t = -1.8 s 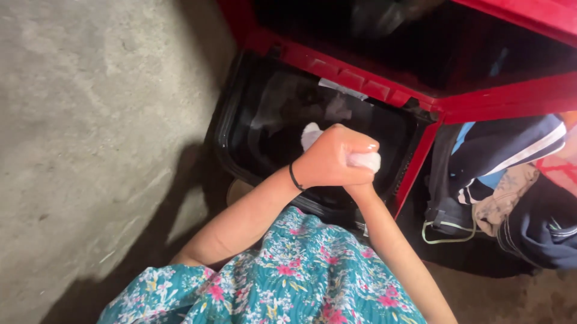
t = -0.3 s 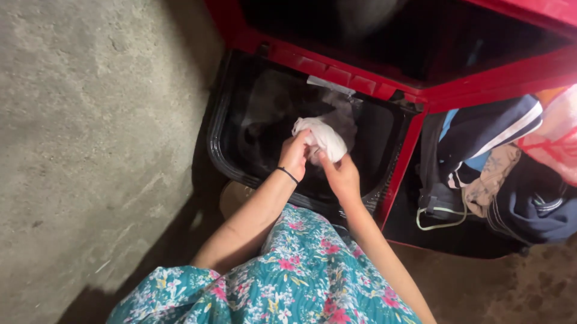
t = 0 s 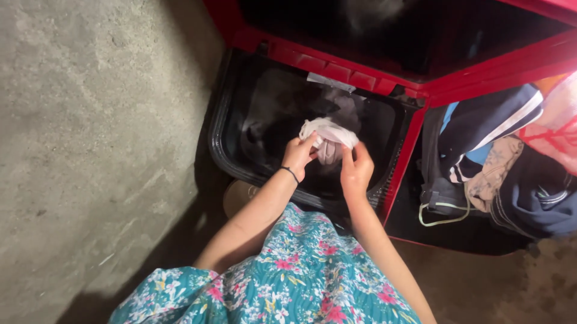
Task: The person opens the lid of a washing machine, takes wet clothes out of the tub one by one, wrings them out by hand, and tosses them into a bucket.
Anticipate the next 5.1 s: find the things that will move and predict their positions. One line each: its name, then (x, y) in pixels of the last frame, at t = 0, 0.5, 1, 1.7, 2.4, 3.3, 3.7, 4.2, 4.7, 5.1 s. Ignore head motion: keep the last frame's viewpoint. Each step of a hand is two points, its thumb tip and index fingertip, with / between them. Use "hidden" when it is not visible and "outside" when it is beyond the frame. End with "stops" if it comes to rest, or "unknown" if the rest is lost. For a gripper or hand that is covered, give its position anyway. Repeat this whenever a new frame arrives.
white wet garment: (329, 138) (328, 148) (339, 141) (343, 150) (351, 149) (362, 140) (374, 146) (364, 83) (330, 136) (306, 126)
left hand: (315, 133)/(318, 139) (308, 135)/(307, 138) (319, 139)/(322, 143) (341, 129)/(335, 129) (397, 145)/(368, 149) (316, 146)/(306, 128) (300, 128)/(300, 127) (364, 55)/(361, 37) (332, 172)/(337, 142) (310, 133)/(301, 134)
right hand: (345, 145)/(349, 138) (336, 161)/(336, 153) (343, 156)/(349, 140) (354, 164)/(352, 162) (349, 134)/(351, 131) (387, 101)/(407, 129) (416, 111)/(425, 129) (341, 150)/(351, 137) (340, 139)/(351, 110) (335, 149)/(338, 140)

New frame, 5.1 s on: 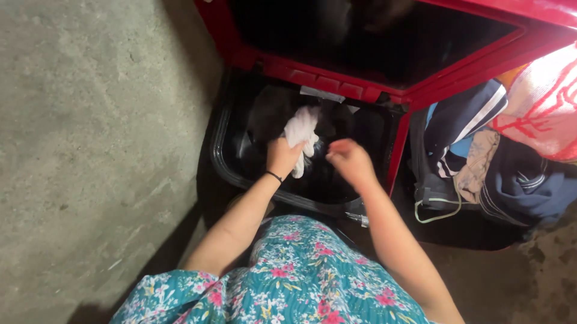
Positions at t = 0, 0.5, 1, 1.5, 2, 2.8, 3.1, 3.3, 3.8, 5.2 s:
white wet garment: (302, 135) (292, 136) (278, 141) (301, 113) (310, 89) (334, 125) (323, 128) (321, 130) (327, 114) (321, 122)
left hand: (306, 141)/(298, 143) (298, 142)/(298, 140) (285, 136)/(282, 143) (308, 103)/(306, 97) (302, 70)/(313, 65) (312, 110)/(317, 107) (332, 115)/(339, 112) (338, 111)/(351, 104) (272, 136)/(251, 116) (305, 107)/(315, 97)
right hand: (330, 154)/(333, 146) (322, 154)/(315, 154) (357, 140)/(352, 146) (337, 147)/(344, 123) (338, 121)/(340, 114) (421, 103)/(458, 94) (341, 135)/(362, 84) (311, 142)/(320, 115) (367, 121)/(382, 83) (308, 150)/(333, 115)

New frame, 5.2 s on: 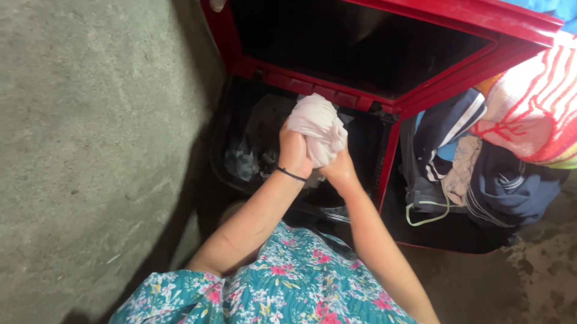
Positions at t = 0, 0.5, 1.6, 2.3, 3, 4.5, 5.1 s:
white wet garment: (317, 128) (328, 132) (338, 123) (355, 143) (329, 151) outside outside
left hand: (303, 113)/(312, 104) (300, 128)/(307, 116) (311, 113)/(319, 110) (362, 167)/(368, 162) (350, 193)/(353, 186) outside (447, 298)/(452, 298)
right hand: (305, 154)/(329, 122) (351, 153)/(363, 118) (365, 163)/(367, 125) (348, 122)/(329, 128) (304, 147)/(312, 150) outside (470, 281)/(469, 278)

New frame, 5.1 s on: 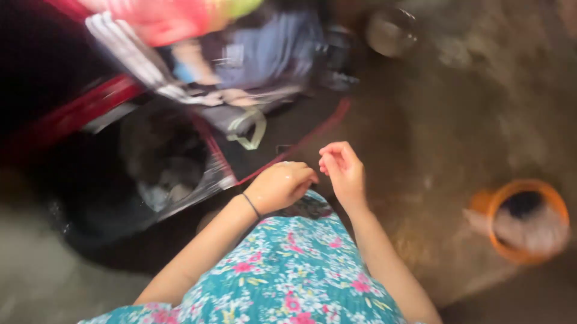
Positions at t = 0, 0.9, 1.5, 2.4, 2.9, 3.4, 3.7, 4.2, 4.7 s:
grey wet garment: hidden (197, 170) (183, 166) (52, 143) (154, 83) (229, 38) (78, 114) (51, 146) (83, 157)
left hand: (307, 187)/(312, 183) (132, 201)/(132, 205) (132, 201)/(132, 206) (114, 165)/(107, 161) (175, 138)/(140, 110) (154, 125)/(159, 124) (79, 124)/(83, 113) outside (133, 177)/(79, 154)
right hand: (325, 154)/(324, 152) (205, 171)/(201, 158) (181, 162)/(191, 157) (16, 77)/(45, 72) unknown

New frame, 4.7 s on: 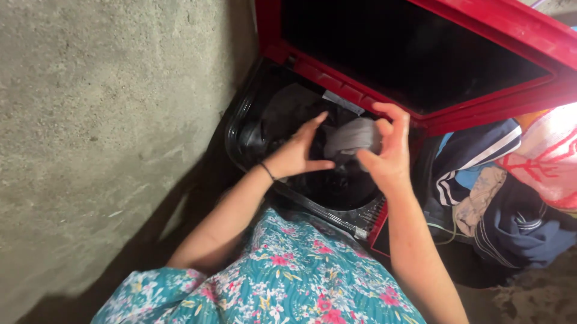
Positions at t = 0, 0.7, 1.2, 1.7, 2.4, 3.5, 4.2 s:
grey wet garment: (352, 141) (342, 139) (361, 152) (336, 166) (365, 157) (331, 158) (460, 239)
left hand: (329, 167)/(323, 116) (327, 122)/(332, 112) (336, 158)/(331, 134) (343, 137)/(352, 147) (371, 159)/(376, 147) (363, 197)/(364, 195) (438, 205)/(449, 195)
right hand: (361, 153)/(381, 108) (388, 143)/(368, 133) (407, 138)/(381, 127) (322, 173)/(335, 160) (395, 145)/(372, 136) (317, 145)/(325, 148) (453, 224)/(436, 212)

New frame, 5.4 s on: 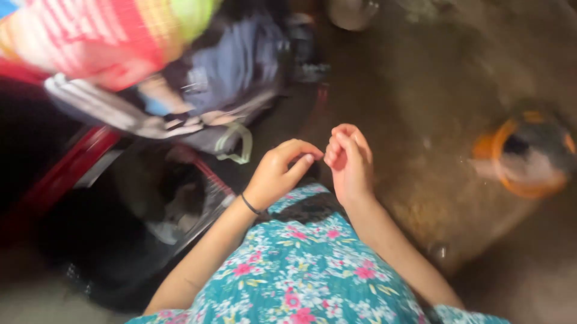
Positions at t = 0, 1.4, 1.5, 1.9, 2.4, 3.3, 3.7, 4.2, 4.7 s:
black wet garment: hidden (173, 180) (174, 181) (142, 216) (80, 242) (140, 97) (59, 211) (41, 200) (52, 218)
left hand: (310, 160)/(317, 156) (135, 240)/(135, 246) (133, 241)/(134, 245) (135, 241)/(135, 247) (144, 238)/(138, 242) (164, 172)/(137, 163) (76, 189)/(71, 182) (4, 203)/outside (37, 221)/(38, 203)
right hand: (342, 135)/(339, 135) (197, 186)/(187, 162) (196, 192)/(189, 165) (169, 208)/(170, 199) (130, 186)/(124, 184) unknown

